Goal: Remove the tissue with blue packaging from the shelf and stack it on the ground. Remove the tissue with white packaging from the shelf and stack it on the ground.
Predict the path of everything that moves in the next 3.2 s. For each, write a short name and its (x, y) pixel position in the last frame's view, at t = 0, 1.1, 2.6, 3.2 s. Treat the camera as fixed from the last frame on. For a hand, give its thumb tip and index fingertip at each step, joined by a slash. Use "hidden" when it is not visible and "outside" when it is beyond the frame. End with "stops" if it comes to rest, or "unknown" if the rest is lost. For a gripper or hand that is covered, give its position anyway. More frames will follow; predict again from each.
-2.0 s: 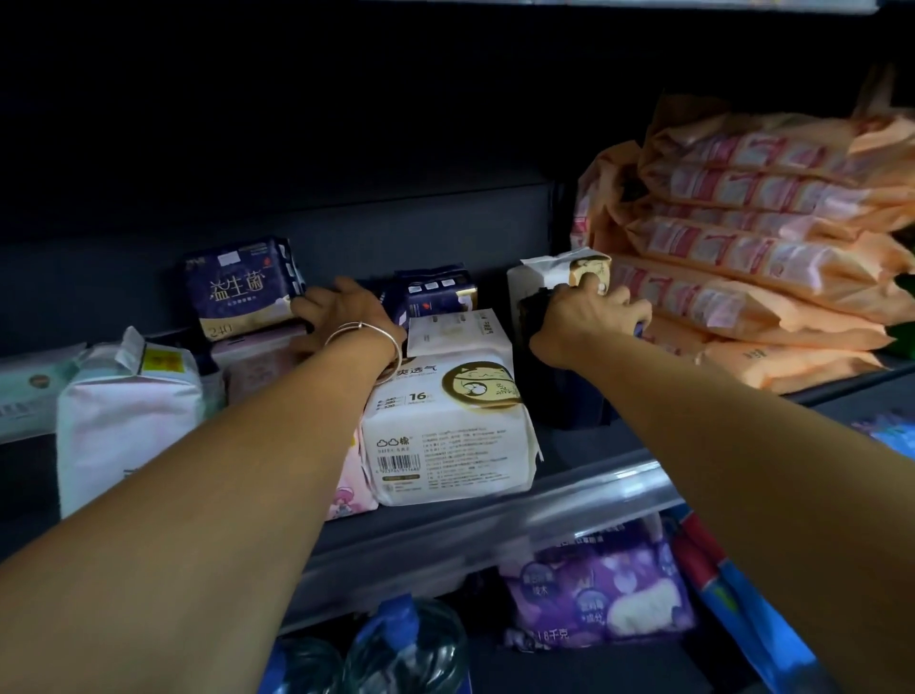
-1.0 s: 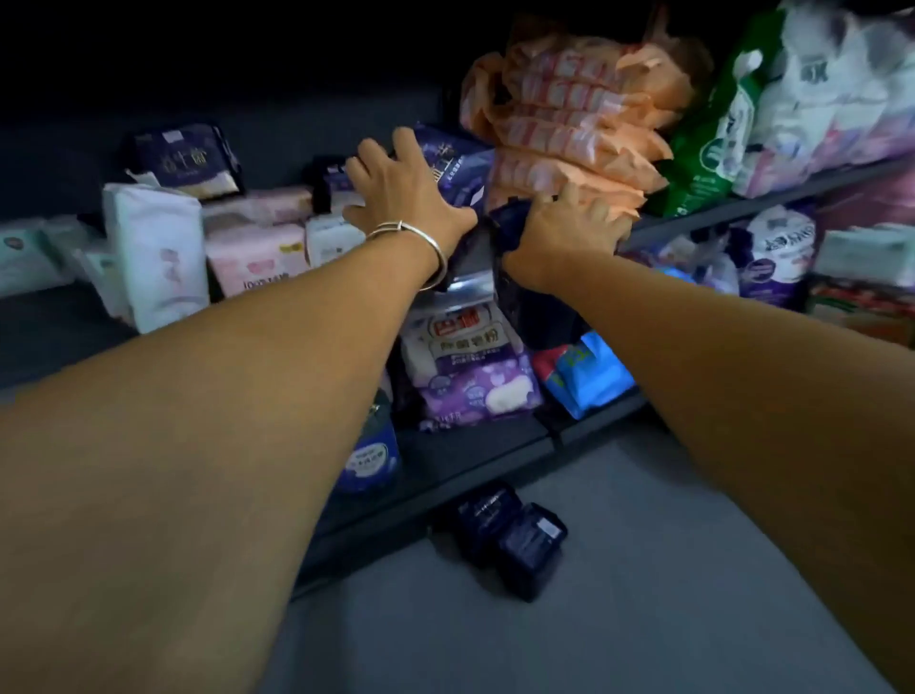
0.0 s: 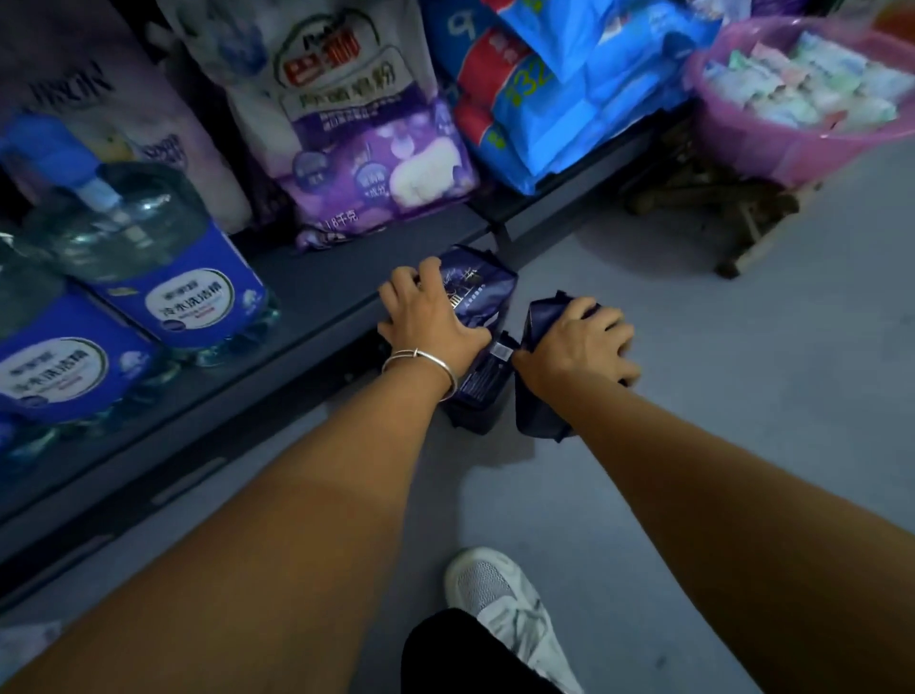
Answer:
dark blue tissue pack: (469, 291) (477, 309) hidden hidden
dark blue tissue pack: (549, 379) (541, 416) hidden hidden
left hand: (481, 330)/(439, 267) (495, 351)/(454, 271) outside outside
right hand: (513, 350)/(597, 306) (512, 352)/(516, 340) outside outside

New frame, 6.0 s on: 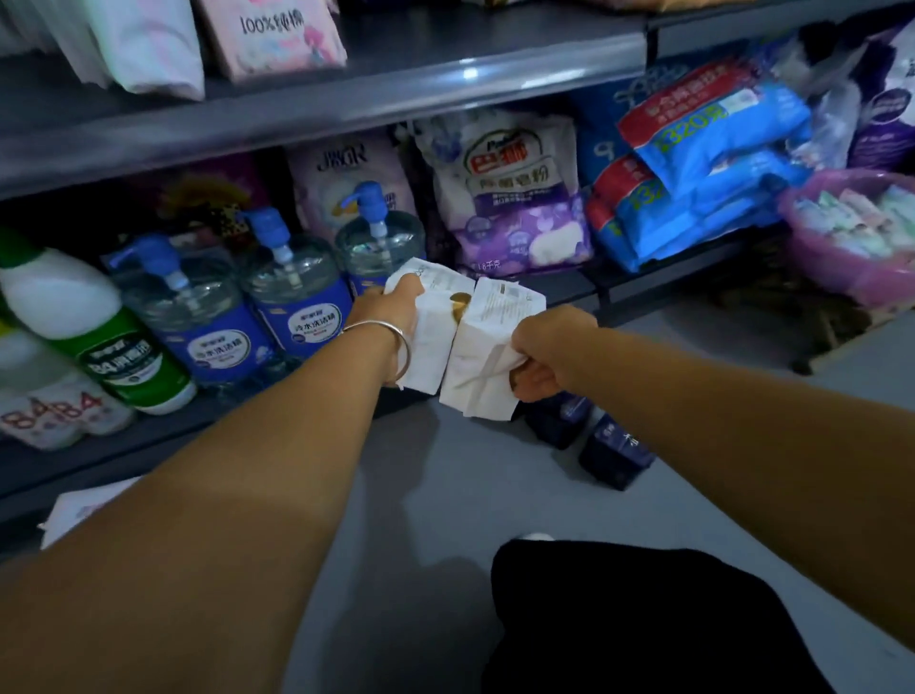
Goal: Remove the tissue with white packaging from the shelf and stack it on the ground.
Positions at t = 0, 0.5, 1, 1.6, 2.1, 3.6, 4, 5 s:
white tissue pack with gold emblem: (489, 351) (467, 405) (453, 447) (436, 447) (442, 427) hidden hidden hidden
white tissue pack with gold emblem: hidden (433, 382) (442, 395) (425, 407) (409, 377) hidden hidden hidden
right hand: (520, 350)/(516, 349) (499, 439)/(499, 425) (467, 483)/(460, 481) (470, 427)/(459, 433) (497, 140)/(488, 140) outside outside outside

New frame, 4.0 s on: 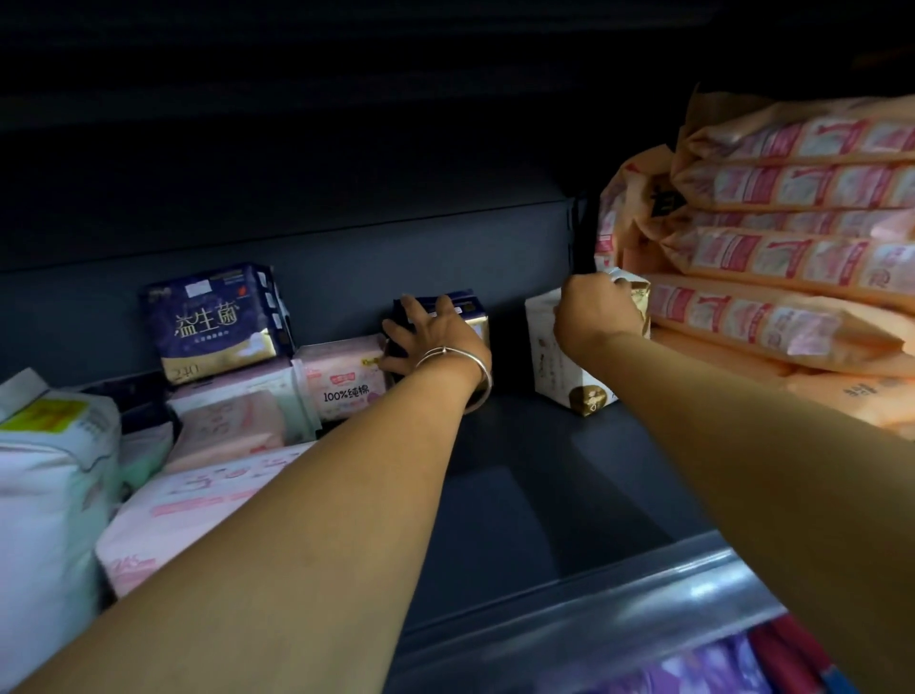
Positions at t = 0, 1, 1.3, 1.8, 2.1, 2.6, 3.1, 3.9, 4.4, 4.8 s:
white tissue pack with gold emblem: (575, 352) (476, 415) (464, 424) outside hidden hidden hidden outside outside outside
left hand: (474, 349)/(442, 295) (407, 390)/(404, 357) (376, 361)/(387, 354) outside/(29, 246) outside unknown
right hand: (578, 310)/(576, 300) (516, 329)/(513, 335) (543, 325)/(522, 328) (242, 73)/(252, 38) outside unknown

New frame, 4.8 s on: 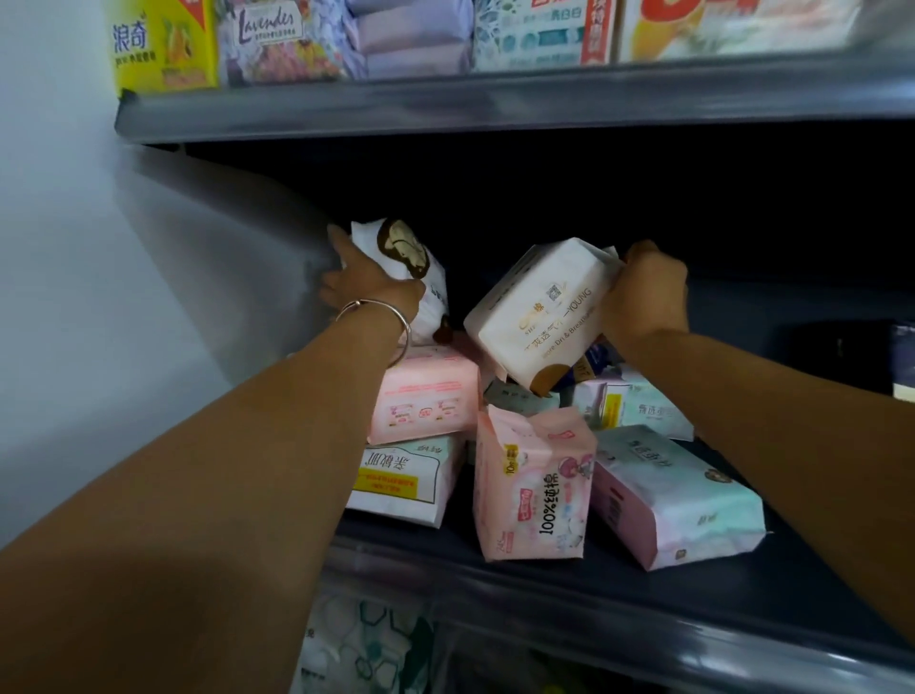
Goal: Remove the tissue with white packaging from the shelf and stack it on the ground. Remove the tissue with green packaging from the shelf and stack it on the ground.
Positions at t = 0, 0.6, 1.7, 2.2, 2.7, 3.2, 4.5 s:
white tissue pack with gold emblem: (545, 315) (795, 372) hidden outside outside outside hidden
white tissue pack with gold emblem: (403, 278) (647, 265) outside outside outside outside outside
left hand: (420, 282)/(328, 230) (706, 298)/(630, 151) unknown
right hand: (630, 276)/(624, 262) outside unknown

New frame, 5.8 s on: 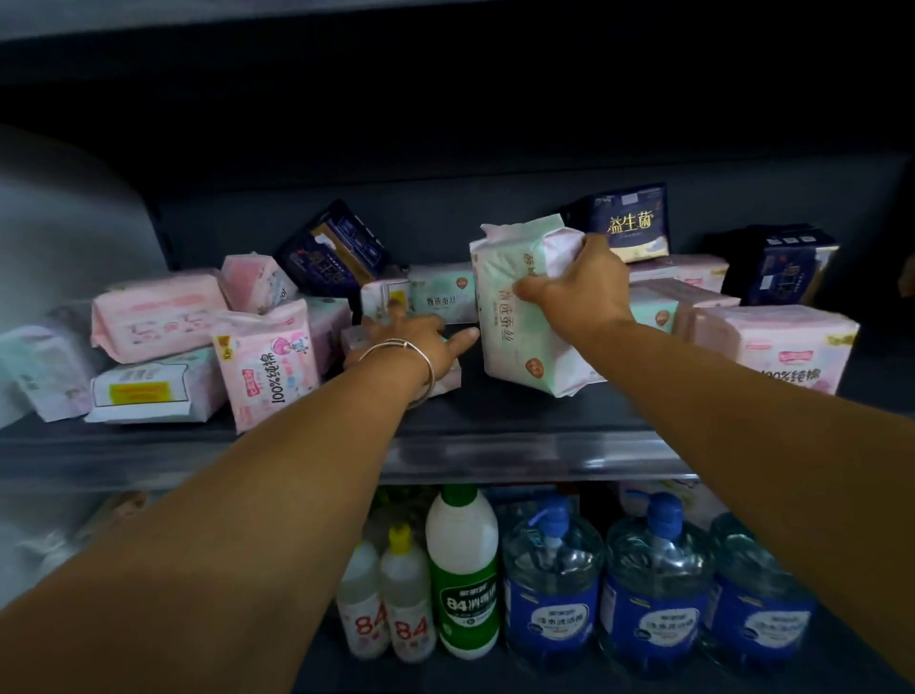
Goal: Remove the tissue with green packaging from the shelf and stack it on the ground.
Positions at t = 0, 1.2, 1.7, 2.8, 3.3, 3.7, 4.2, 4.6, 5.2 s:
pale green and pink tissue pack: (529, 306) (495, 345) (307, 571) outside outside outside stops
pale green and pink tissue pack: (415, 361) (352, 379) (53, 619) outside outside outside stops
pink tissue pack: (159, 315) (159, 315) (159, 315) (159, 315) (159, 315) (159, 315) (159, 315) (168, 310) (204, 309)
left hand: (474, 331)/(441, 324) (389, 353)/(317, 310) (101, 512)/(2, 487) outside outside outside (74, 445)/(52, 435) (145, 325)/(92, 306) (211, 310)/(132, 255)
right hand: (515, 280)/(564, 253) (466, 318)/(532, 296) (252, 564)/(322, 503) outside outside outside/(109, 655) (112, 445)/(145, 404) (146, 291)/(165, 261) (247, 381)/(257, 327)

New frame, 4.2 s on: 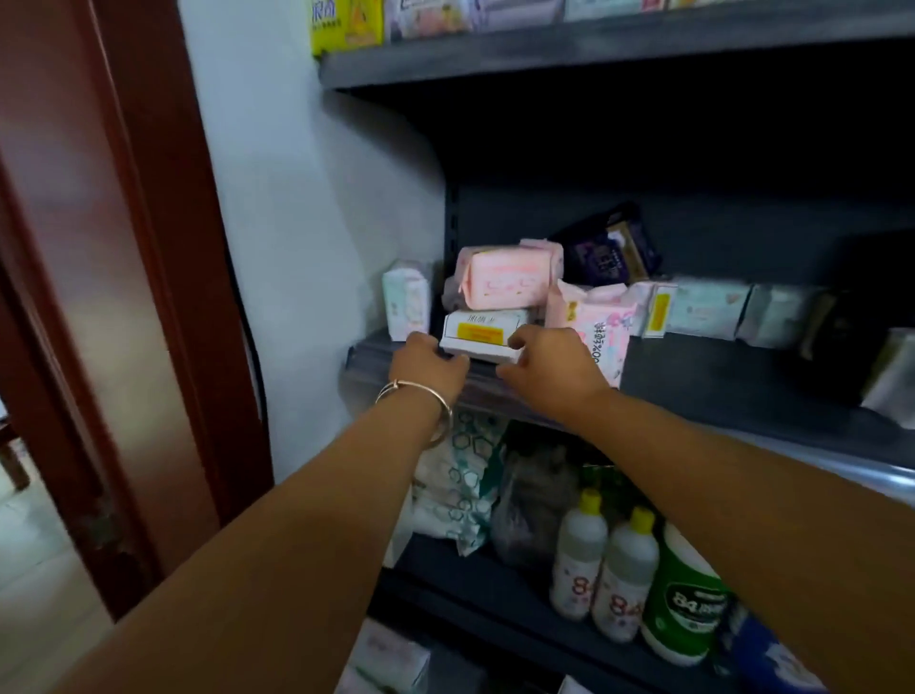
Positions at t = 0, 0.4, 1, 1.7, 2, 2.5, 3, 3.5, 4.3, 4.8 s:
pink tissue pack: (503, 276) (506, 273) (510, 279) (543, 273) (587, 278) (713, 452) outside outside outside outside
pink tissue pack: (596, 328) (596, 328) (590, 330) (628, 320) (705, 344) outside outside outside outside outside
left hand: (462, 357)/(437, 347) (520, 280)/(469, 260) (532, 279)/(476, 227) (558, 294)/(505, 243) (590, 310)/(548, 243) (706, 503)/(656, 392) outside/(761, 632) outside outside outside
right hand: (498, 362)/(510, 339) (540, 254)/(546, 233) (575, 340)/(566, 300) (618, 333)/(612, 286) (694, 360)/(672, 297) (913, 626)/(841, 519) outside outside outside outside

